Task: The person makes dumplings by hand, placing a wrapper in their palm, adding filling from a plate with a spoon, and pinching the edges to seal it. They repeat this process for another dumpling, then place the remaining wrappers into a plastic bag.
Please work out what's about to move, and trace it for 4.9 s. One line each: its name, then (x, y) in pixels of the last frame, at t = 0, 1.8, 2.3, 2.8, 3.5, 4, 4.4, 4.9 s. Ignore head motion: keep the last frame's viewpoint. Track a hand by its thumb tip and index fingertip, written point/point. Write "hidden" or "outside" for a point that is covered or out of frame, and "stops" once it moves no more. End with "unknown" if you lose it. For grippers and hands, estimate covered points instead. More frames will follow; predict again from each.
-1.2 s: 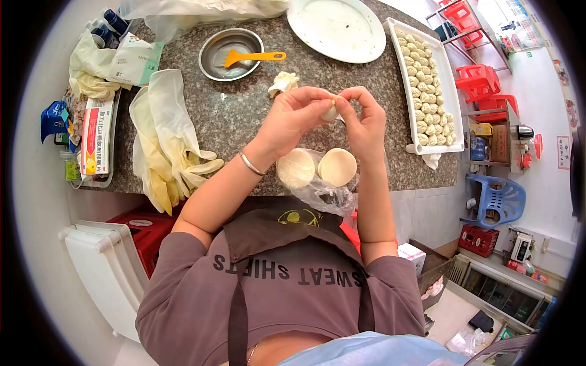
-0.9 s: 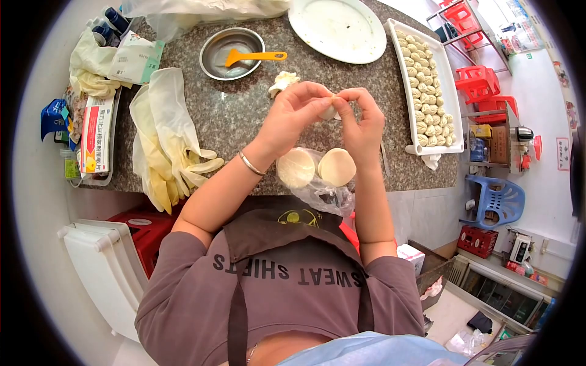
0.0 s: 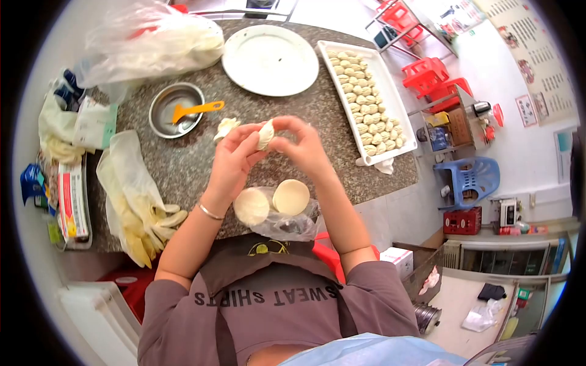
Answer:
pleated dumpling: (265, 135) (397, 119) (399, 128) (399, 131) (399, 131) hidden hidden hidden
crumpled white tissue: (385, 167) (385, 167) (385, 167) (385, 167) (385, 167) (367, 183) (282, 135) (279, 146)
right hand: (270, 141)/(271, 125) (400, 110)/(399, 110) (402, 118)/(401, 119) (405, 136)/(408, 131) (408, 159)/(410, 157) (368, 190)/(368, 188) (286, 155)/(279, 144) (280, 156)/(278, 148)

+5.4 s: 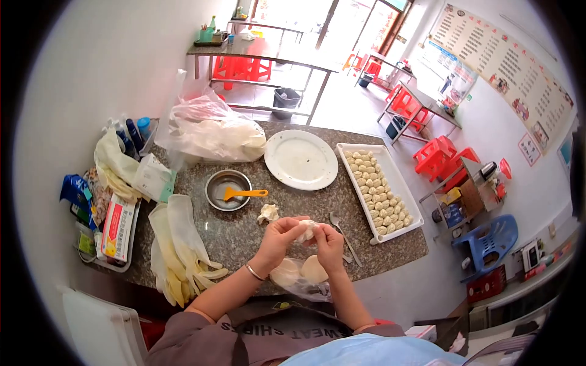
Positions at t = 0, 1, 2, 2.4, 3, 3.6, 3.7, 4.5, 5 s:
crumpled white tissue: (307, 230) (302, 238) (399, 244) stops
stack of round dumpling wrappers: (314, 269) (314, 269) (314, 269) (314, 269) (328, 264) (309, 268) (317, 265) (292, 271) (282, 276)
stack of round dumpling wrappers: (285, 272) (285, 272) (285, 272) (285, 272) (286, 274) (286, 276) (290, 273) (290, 276) (288, 283)
small clear plastic bag: (303, 285) (303, 285) (303, 285) (303, 285) (314, 281) (303, 278) (308, 279) (303, 277) (322, 266)
left hand: (304, 228)/(305, 227) (304, 228)/(303, 234) (313, 233)/(314, 230) (315, 243)/(315, 237) (303, 280)/(306, 275) (286, 266)/(290, 264) (287, 271)/(289, 270) (284, 278)/(290, 264) (295, 277)/(294, 246)
right hand: (315, 226)/(309, 229) (315, 233)/(314, 236) (403, 253)/(408, 250) (359, 256)/(365, 248) (336, 264)/(339, 258) (322, 271)/(327, 262) (326, 267)/(331, 259) (306, 271)/(304, 258) (350, 251)/(349, 244)

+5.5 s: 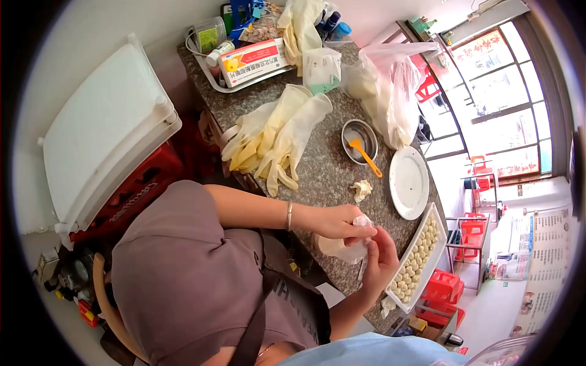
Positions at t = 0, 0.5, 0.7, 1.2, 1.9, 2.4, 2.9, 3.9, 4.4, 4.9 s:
stack of round dumpling wrappers: (333, 243) (346, 244) (347, 248) (347, 252) (332, 243) (329, 241) (331, 224) (336, 215) stops
small clear plastic bag: (346, 243) (349, 241) (352, 246) (349, 247) (333, 243) (330, 241) (333, 224) (338, 217) stops
left hand: (371, 235)/(360, 244) (368, 232)/(366, 230) (365, 242)/(363, 234) (368, 247)/(371, 244) (335, 256)/(353, 237) (329, 266)/(356, 245) (331, 236)/(352, 221) (330, 233)/(354, 219) (335, 298)/(346, 299) (361, 289)/(366, 286)
right hand: (373, 241)/(379, 233) (373, 246)/(381, 246) (367, 251)/(378, 241) (373, 247)/(374, 237) (340, 258)/(358, 248) (332, 253)/(353, 242) (335, 255)/(354, 244) (337, 330)/(344, 327) outside/(317, 365) outside

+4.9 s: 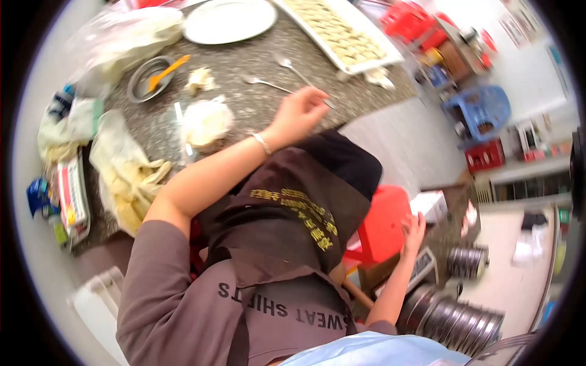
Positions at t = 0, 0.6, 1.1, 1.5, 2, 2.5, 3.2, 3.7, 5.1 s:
left hand: (324, 108)/(324, 99) (319, 106)/(317, 98) (317, 96)/(315, 93) (318, 98)/(316, 99) (316, 95)/(319, 94) (317, 95)/(319, 93) (321, 97)/(322, 96) (319, 99)/(322, 97) (203, 83)/(203, 80)
right hand: (414, 218)/(417, 211) (416, 223)/(418, 217) (391, 234)/(391, 226) (395, 234)/(393, 228) (404, 233)/(407, 225) (394, 236)/(395, 228) (392, 238)/(386, 234) (390, 239)/(391, 231) (385, 237)/(384, 228)

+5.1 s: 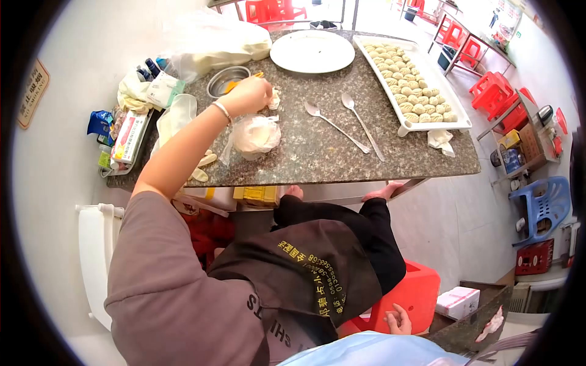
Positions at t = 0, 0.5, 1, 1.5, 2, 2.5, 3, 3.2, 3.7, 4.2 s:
crumpled yellow-stained tissue: (273, 98) (270, 74) (277, 72) (280, 87) (296, 95) (286, 105) (343, 151) (321, 166) hidden hidden
left hand: (266, 100)/(268, 97) (280, 89)/(267, 76) (281, 86)/(280, 74) (280, 91)/(282, 89) (291, 97)/(296, 94) (282, 101)/(285, 98) (342, 157)/(337, 149) (327, 170)/(318, 161) (339, 192)/(335, 183) (394, 219)/(407, 207)

